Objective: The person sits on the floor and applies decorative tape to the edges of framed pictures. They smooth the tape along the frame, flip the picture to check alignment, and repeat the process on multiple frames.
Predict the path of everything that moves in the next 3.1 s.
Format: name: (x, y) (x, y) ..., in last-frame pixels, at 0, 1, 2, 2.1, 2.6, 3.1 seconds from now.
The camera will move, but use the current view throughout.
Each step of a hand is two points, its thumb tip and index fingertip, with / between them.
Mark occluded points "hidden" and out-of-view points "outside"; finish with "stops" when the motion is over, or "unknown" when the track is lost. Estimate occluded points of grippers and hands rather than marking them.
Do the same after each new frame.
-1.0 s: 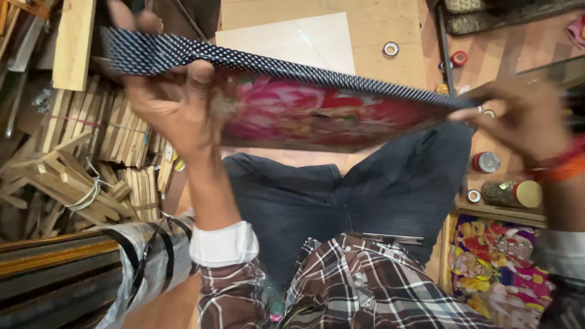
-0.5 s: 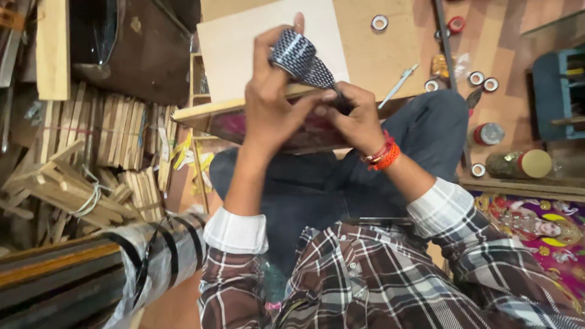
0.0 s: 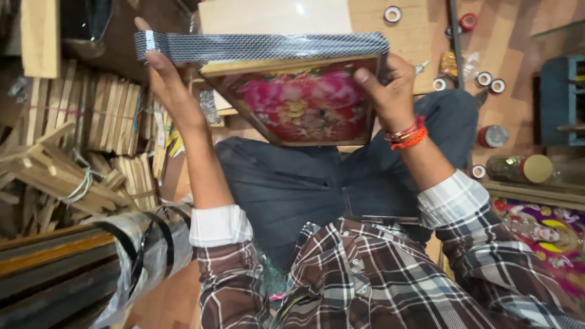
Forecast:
framed deity picture with pink lotus: (300, 102) (313, 92) (314, 92) (314, 92) (320, 92) (319, 98)
roll of black polka-dot tape: (152, 46) hidden (214, 48) (215, 47) (217, 48) (220, 50)
left hand: (157, 61)/(168, 34) (236, 43)/(232, 51) (235, 44)/(225, 36) (235, 44)/(224, 35) (236, 46)/(228, 32) (230, 66)/(233, 52)
right hand: (359, 72)/(361, 64) (389, 55)/(390, 54) (395, 44)/(398, 25) (401, 49)/(397, 25) (340, 60)/(354, 36) (287, 50)/(309, 42)

